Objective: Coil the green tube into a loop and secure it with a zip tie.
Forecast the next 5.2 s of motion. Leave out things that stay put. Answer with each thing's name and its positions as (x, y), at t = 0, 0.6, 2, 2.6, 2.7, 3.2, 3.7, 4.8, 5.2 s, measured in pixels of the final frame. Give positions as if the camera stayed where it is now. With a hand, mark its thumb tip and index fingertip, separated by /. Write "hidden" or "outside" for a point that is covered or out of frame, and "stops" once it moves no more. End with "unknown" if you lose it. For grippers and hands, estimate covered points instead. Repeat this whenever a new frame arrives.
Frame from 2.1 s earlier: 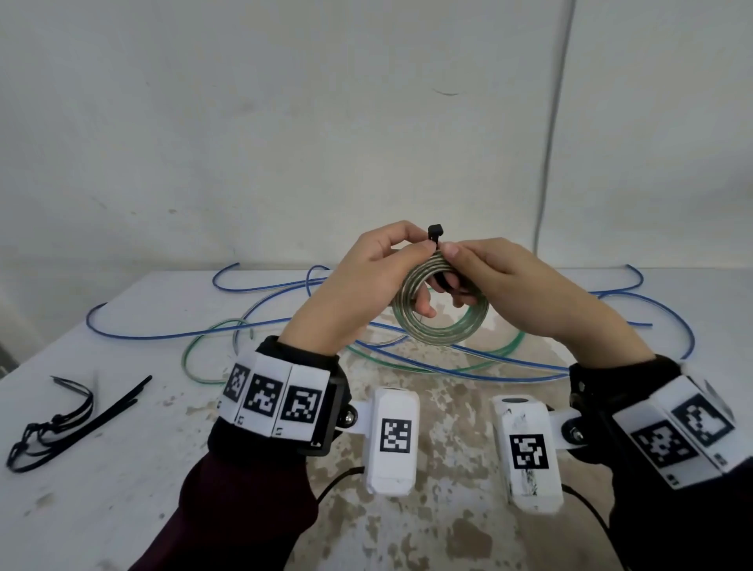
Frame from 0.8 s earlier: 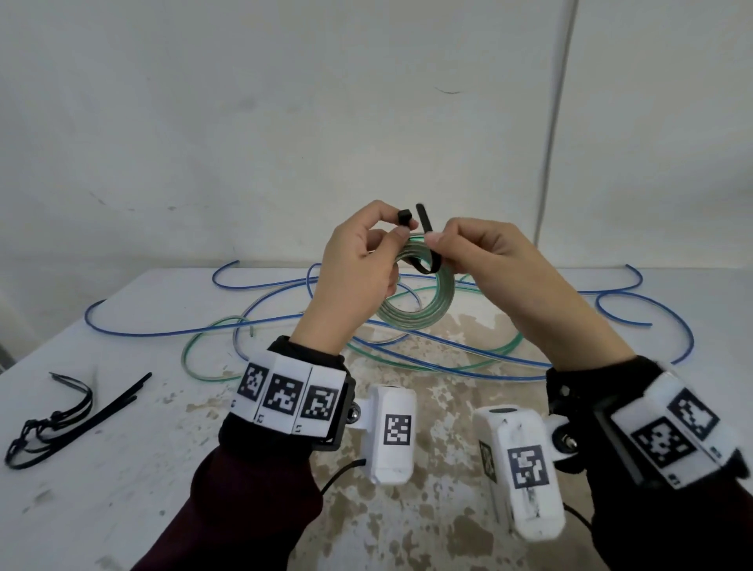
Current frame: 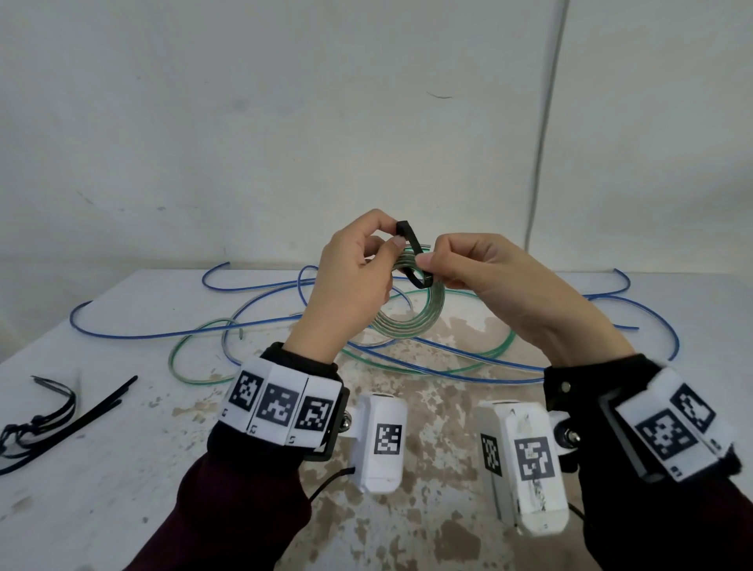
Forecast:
coiled green tube: (402, 293) (408, 294) (440, 320) (410, 317) (417, 309) (438, 309) (451, 310) (493, 290) (684, 355)
black zip tie: (415, 251) (423, 253) (480, 238) (434, 237) (443, 221) (465, 214) (474, 200) (497, 198) (669, 249)
left hand: (394, 237)/(403, 241) (403, 239)/(413, 243) (437, 253)/(450, 281) (411, 256)/(423, 268) (410, 250)/(430, 260) (440, 256)/(463, 260) (461, 246)/(473, 258) (448, 254)/(461, 270) (525, 269)/(546, 296)
right hand: (413, 258)/(442, 284) (421, 258)/(448, 280) (500, 181)/(523, 201) (415, 249)/(432, 262) (421, 234)/(441, 248) (434, 222)/(454, 237) (447, 213)/(462, 230) (469, 227)/(466, 236) (601, 276)/(587, 278)

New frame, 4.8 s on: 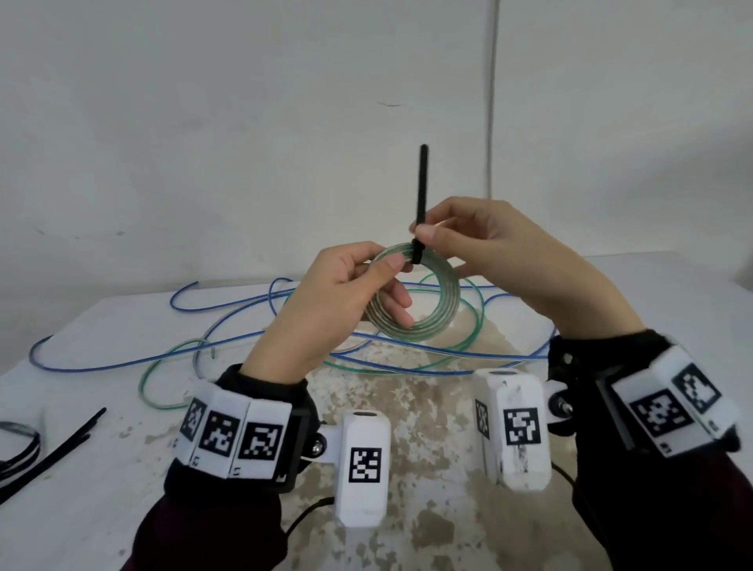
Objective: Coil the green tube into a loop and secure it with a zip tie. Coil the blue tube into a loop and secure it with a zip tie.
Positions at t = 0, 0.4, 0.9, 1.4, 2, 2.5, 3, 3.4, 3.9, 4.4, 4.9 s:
coiled green tube: (412, 292) (549, 321) (745, 353) outside (746, 386) stops
black zip tie: (421, 206) (580, 238) outside outside outside hidden hidden hidden hidden hidden hidden
blue tube: (429, 348) (429, 348) (429, 348) (429, 348) (429, 348) (429, 348) (303, 276) (351, 202) (356, 281) (379, 137) (349, 221)
left hand: (399, 257)/(413, 271) (472, 265)/(495, 289) (538, 339)/(555, 347) (520, 344)/(535, 350) (482, 343)/(495, 349) (301, 373)/(311, 374) (216, 365)/(220, 364) (213, 294)/(223, 308) (309, 228)/(310, 250) (256, 281)/(264, 297) (311, 243)/(312, 254)
right hand: (415, 231)/(415, 239) (540, 266)/(529, 269) outside outside (595, 324)/(599, 341) (335, 331)/(336, 311) (319, 274)/(320, 283) (409, 213)/(398, 227) (349, 265)/(345, 209) (432, 178)/(420, 194) (338, 257)/(331, 208)

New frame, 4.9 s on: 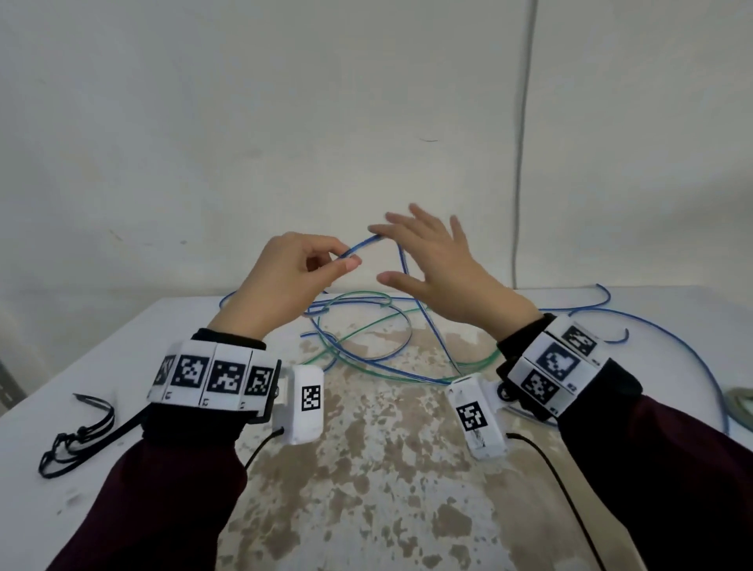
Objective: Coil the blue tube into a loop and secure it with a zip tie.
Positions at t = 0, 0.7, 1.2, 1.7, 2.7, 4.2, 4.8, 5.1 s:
blue tube: (394, 241) (413, 209) (374, 212) (369, 258) (355, 253) (368, 258) (372, 254) (383, 277)
left hand: (359, 258)/(359, 268) (334, 210)/(353, 236) (372, 235)/(382, 236) (381, 240)/(381, 234) (350, 233)/(347, 241) (355, 231)/(360, 257) (353, 228)/(361, 252) (369, 243)/(364, 272)
right hand: (379, 272)/(375, 230) (430, 229)/(412, 267) (410, 233)/(381, 239) (399, 237)/(393, 264) (382, 243)/(380, 261) (393, 239)/(371, 265) (400, 235)/(375, 252) (392, 243)/(384, 270)

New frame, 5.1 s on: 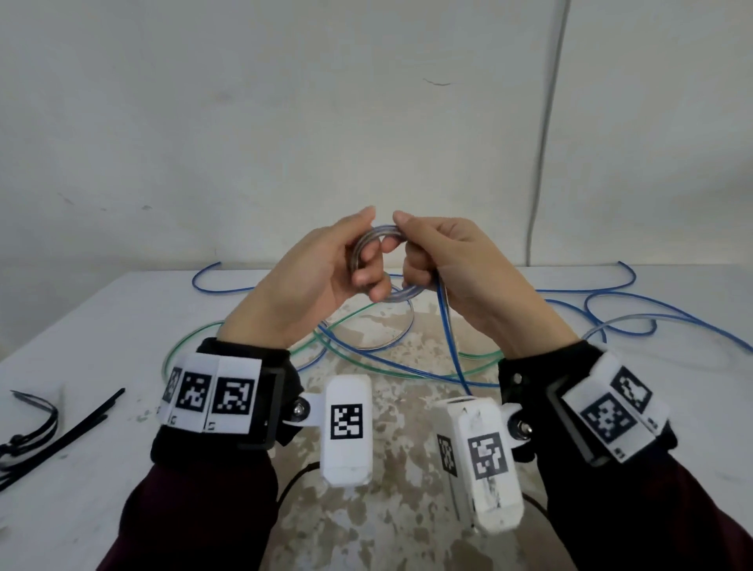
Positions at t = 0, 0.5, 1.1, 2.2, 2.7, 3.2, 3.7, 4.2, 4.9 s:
blue tube: (389, 263) (388, 260) (382, 258) (375, 237) (383, 273) (378, 269) (394, 248) (384, 252) (373, 237)
left hand: (368, 213)/(361, 252) (374, 210)/(367, 250) (377, 212)/(372, 254) (352, 191)/(360, 231) (371, 213)/(369, 259) (364, 216)/(367, 259) (381, 204)/(375, 245) (376, 209)/(370, 248) (355, 184)/(356, 231)
right hand: (399, 213)/(388, 250) (404, 209)/(390, 247) (400, 212)/(381, 246) (404, 211)/(380, 241) (397, 226)/(381, 266) (392, 219)/(387, 259) (412, 202)/(398, 243) (406, 208)/(391, 248) (394, 216)/(382, 245)

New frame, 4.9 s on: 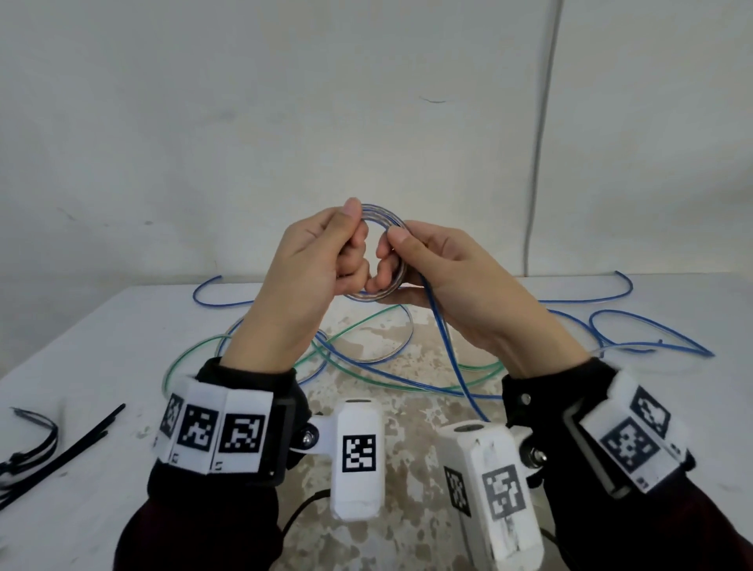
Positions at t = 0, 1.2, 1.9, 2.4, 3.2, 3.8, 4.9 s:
blue tube: (371, 253) (375, 258) (392, 265) (382, 263) (405, 247) (383, 235) (399, 230)
left hand: (353, 201)/(354, 248) (361, 205)/(361, 250) (379, 220)/(381, 261) (376, 213)/(371, 259) (379, 210)/(392, 249) (360, 187)/(341, 238) (379, 185)/(367, 239)
right hand: (391, 232)/(380, 261) (401, 218)/(386, 259) (409, 219)/(413, 257) (410, 214)/(396, 250) (431, 204)/(419, 241) (424, 203)/(385, 245) (497, 169)/(475, 178)

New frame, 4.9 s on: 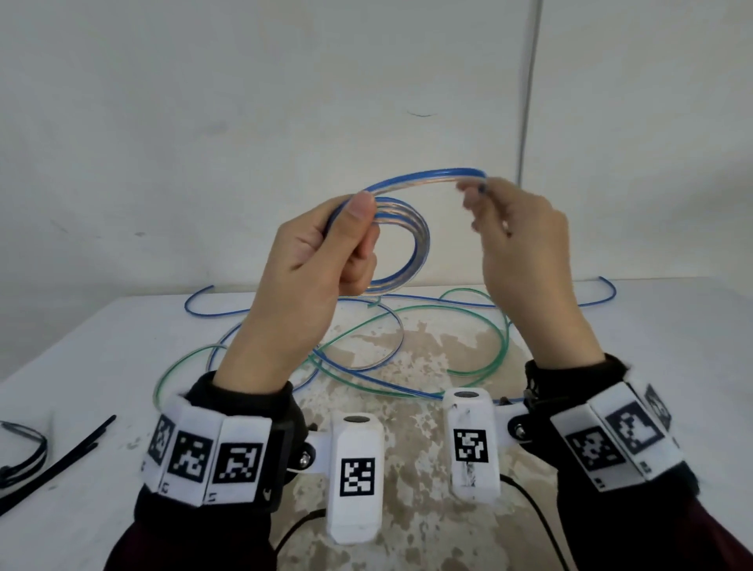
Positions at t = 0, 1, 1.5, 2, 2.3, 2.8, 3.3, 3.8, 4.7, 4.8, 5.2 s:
blue tube: (384, 241) (368, 247) (392, 260) (382, 296) (383, 354) (396, 325) (418, 266) (405, 288) (416, 285) (410, 273) (418, 301)
left hand: (362, 200)/(352, 251) (348, 195)/(333, 251) (370, 202)/(359, 270) (389, 254)/(362, 309) (415, 305)/(373, 349) (400, 266)/(379, 317) (400, 221)/(399, 265) (413, 248)/(409, 283) (404, 240)/(389, 279) (392, 226)/(386, 271) (414, 261)/(407, 296)
right hand: (476, 183)/(457, 191) (553, 251)/(574, 305) (634, 116)/(613, 154) (523, 304)/(523, 316) (483, 350)/(474, 252) (438, 277)/(417, 338) (438, 227)/(437, 267) (424, 239)/(414, 284) (438, 234)/(422, 281) (443, 226)/(423, 278) (418, 243)/(427, 292)

